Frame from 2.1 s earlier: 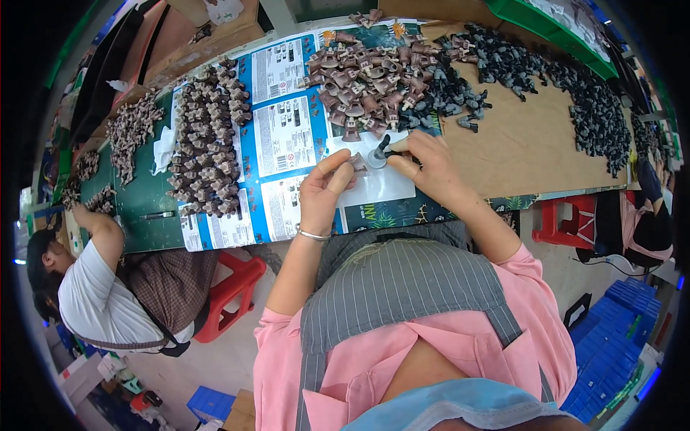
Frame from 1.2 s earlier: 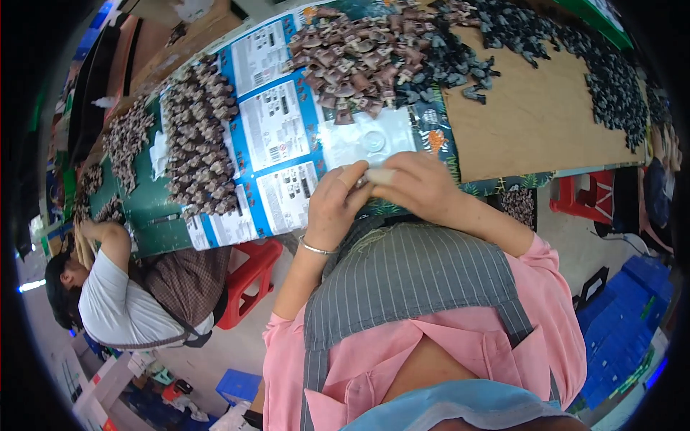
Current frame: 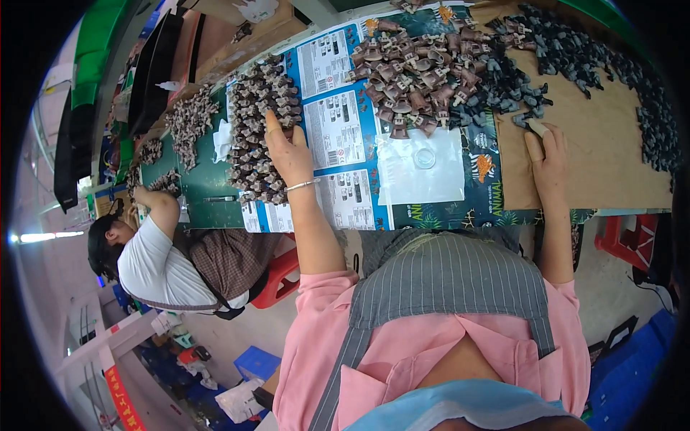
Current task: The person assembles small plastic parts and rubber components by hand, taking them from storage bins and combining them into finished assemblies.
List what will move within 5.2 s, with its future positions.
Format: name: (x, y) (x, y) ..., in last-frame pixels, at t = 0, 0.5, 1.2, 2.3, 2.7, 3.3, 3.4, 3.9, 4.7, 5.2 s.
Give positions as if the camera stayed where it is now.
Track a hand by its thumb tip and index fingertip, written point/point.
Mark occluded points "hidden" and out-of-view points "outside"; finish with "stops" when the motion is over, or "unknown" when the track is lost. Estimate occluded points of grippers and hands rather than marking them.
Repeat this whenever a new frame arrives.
brown figurine torso: hidden (392, 123) (378, 157) (401, 169) (396, 189) (344, 154) (336, 149) (301, 128) (320, 142) (287, 128)
gray and black figurine legs: (523, 121) (521, 129) (421, 157) (406, 181) hidden hidden hidden hidden (327, 139) (300, 125)
left hand: (297, 127)/(268, 112) (400, 132)/(395, 113) (381, 169)/(372, 141) (385, 176)/(385, 148) (402, 198)/(395, 173) (411, 203)/(405, 179) (406, 201)/(399, 178) (298, 137)/(277, 123) (330, 143)/(320, 125) (291, 140)/(293, 128)
right hand: (529, 135)/(536, 124) (521, 144)/(526, 136) (437, 172)/(434, 165) (414, 200)/(419, 192) (413, 217)/(415, 208) (406, 205)/(398, 194) (404, 204)/(399, 194) (513, 151)/(514, 141) (512, 149)/(512, 139) (497, 158)/(496, 148)

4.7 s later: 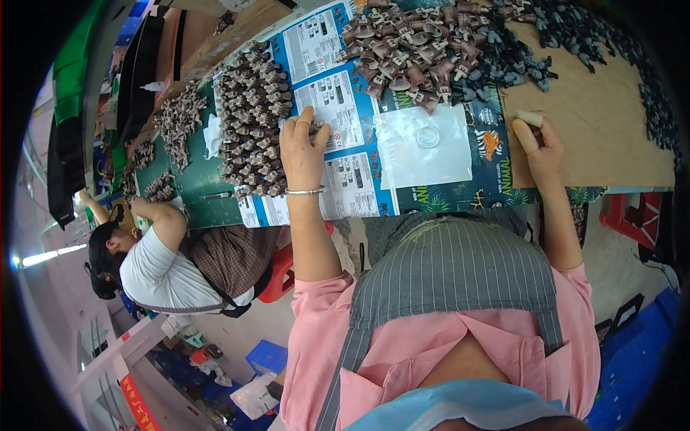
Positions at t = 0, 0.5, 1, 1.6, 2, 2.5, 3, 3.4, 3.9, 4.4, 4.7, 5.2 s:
brown figurine torso: (314, 129) (277, 117) hidden hidden hidden hidden (282, 120) stops
gray and black figurine legs: (320, 125) (290, 113) hidden hidden hidden hidden (292, 118) stops
brown figurine torso: hidden hidden hidden hidden hidden (352, 119) (351, 144) (361, 164) (358, 164) (363, 160) (359, 159) (379, 161)
left hand: (324, 129)/(311, 112) (282, 130)/(283, 117) (276, 129)/(279, 115) (378, 114)/(382, 99) (371, 114)/(363, 96) (366, 118)/(358, 92) (358, 145)/(341, 125) (352, 151)/(342, 134) (346, 161)/(342, 144) (362, 172)/(354, 146) (363, 172)/(355, 148) (377, 175)/(367, 150)
right hand: (517, 124)/(516, 113) (502, 134)/(501, 123) (506, 133)/(505, 122) (537, 83)/(543, 68) (527, 87)/(534, 72) (519, 140)/(523, 119) (488, 136)/(492, 114) (503, 118)/(509, 105) (522, 147)/(530, 120) (488, 155)/(488, 131) (479, 145)/(476, 130) (477, 142)/(494, 134)

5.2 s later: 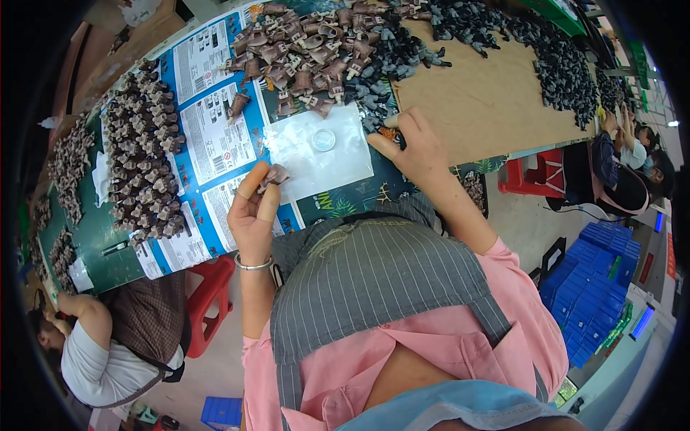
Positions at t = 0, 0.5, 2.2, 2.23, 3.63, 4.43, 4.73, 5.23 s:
brown figurine torso: (275, 176) (278, 173) (311, 187) (315, 184) (170, 152) (177, 151) stops
gray and black figurine legs: (397, 137) (358, 129) hidden hidden (184, 149) stops
brown figurine torso: (238, 105) (238, 105) (238, 105) (238, 105) (238, 105) (260, 142) (259, 146) (273, 161)
left hand: (274, 191)/(261, 165) (277, 188)/(263, 162) (318, 191)/(310, 164) (320, 192)/(314, 166) (189, 159)/(147, 145) (260, 156)/(252, 135) (259, 157)/(252, 134) (273, 173)/(258, 148)
right hand: (375, 138)/(392, 128) (364, 143)/(364, 129) (332, 200)/(332, 189) (331, 199)/(331, 187) (390, 114)/(385, 100) (372, 121)/(370, 110) (395, 127)/(395, 115) (358, 147)/(358, 133)

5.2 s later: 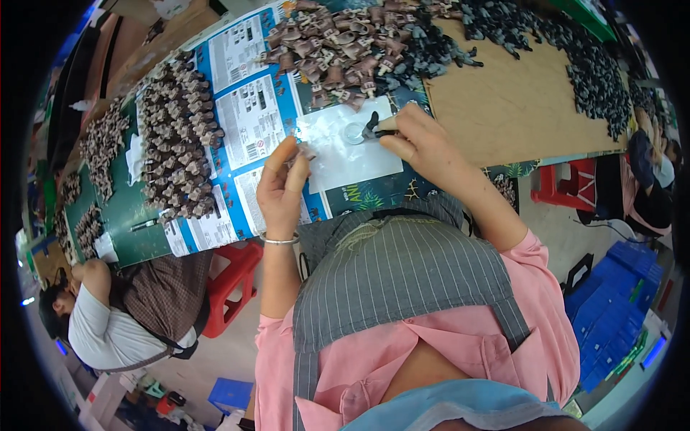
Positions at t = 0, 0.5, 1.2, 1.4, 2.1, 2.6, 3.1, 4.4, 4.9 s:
brown figurine torso: (303, 152) (315, 154) (350, 152) (340, 162) (308, 166) (289, 169) (210, 160) (212, 148) (213, 148)
gray and black figurine legs: (371, 127) (362, 129) (363, 149) (357, 164) hidden hidden (219, 148) stops
bunch of gray and black figurine legs: hidden hidden hidden hidden hidden hidden (443, 48) (447, 87) (449, 94)
left hand: (303, 163)/(289, 139) (317, 168)/(307, 142) (337, 161)/(340, 137) (341, 172)/(331, 143) (354, 187)/(350, 161) (301, 172)/(281, 150) (222, 156)/(188, 136) (217, 161)/(200, 138) (257, 134)/(258, 111)
right hand: (386, 142)/(387, 129) (370, 146)/(375, 135) (368, 170)/(368, 155) (364, 179)/(369, 168) (359, 187)/(348, 177) (421, 125)/(422, 106) (435, 52)/(435, 29) (455, 97)/(452, 75) (458, 100)/(452, 83)

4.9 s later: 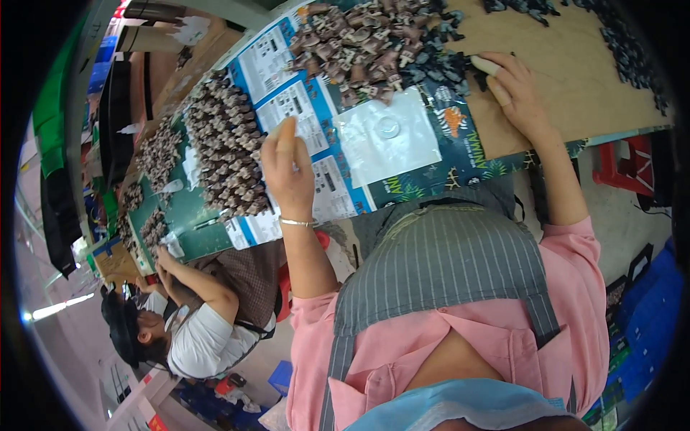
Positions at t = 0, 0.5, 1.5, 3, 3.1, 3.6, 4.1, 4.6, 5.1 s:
brown figurine torso: hidden (337, 127) (341, 141) (376, 158) (365, 159) (351, 170) (339, 180) (264, 165) (261, 166)
gray and black figurine legs: hidden hidden (393, 116) (385, 152) (381, 156) (362, 163) (346, 170) (273, 157) (271, 161)
left hand: (296, 138)/(291, 119) (337, 135)/(335, 114) (342, 156)/(325, 137) (374, 166)/(370, 140) (367, 167)/(355, 138) (394, 189)/(387, 166) (349, 183)/(328, 167) (277, 170)/(240, 158) (324, 129)/(299, 106)
right hand: (491, 79)/(481, 61) (453, 100)/(453, 85) (407, 128)/(407, 118) (395, 173)/(399, 159) (398, 178)/(397, 164) (396, 195)/(389, 189) (446, 142)/(445, 125) (497, 87)/(491, 73) (482, 93)/(481, 82)

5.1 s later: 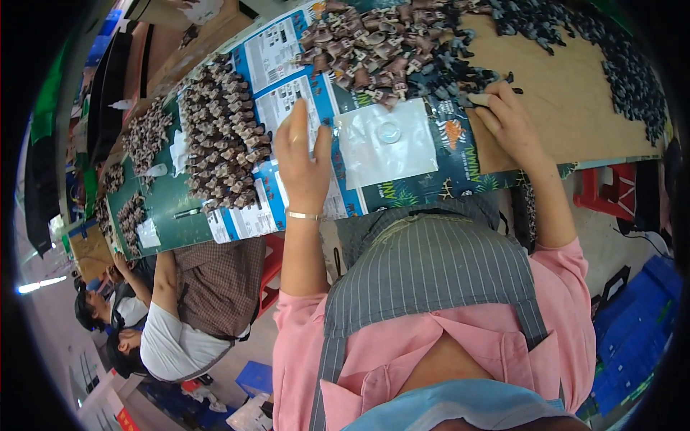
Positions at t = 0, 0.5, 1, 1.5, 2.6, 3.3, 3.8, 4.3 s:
brown figurine torso: hidden hidden hidden hidden (324, 132) (379, 141) (375, 146) (351, 176)
gray and black figurine legs: hidden hidden hidden hidden (387, 126) (401, 124) (388, 143) (367, 172)
left hand: (323, 129)/(302, 102) (332, 130)/(331, 104) (298, 171)/(296, 154) (333, 98)/(330, 75) (333, 141)/(316, 118) (369, 154)/(366, 129) (362, 161)/(360, 128) (362, 183)/(343, 154)
right hand: (482, 111)/(482, 100) (477, 120)/(479, 105) (464, 122)/(471, 112) (461, 124)/(461, 113) (395, 144)/(403, 136) (414, 138)/(416, 125) (397, 160)/(400, 143) (395, 206)/(377, 197)

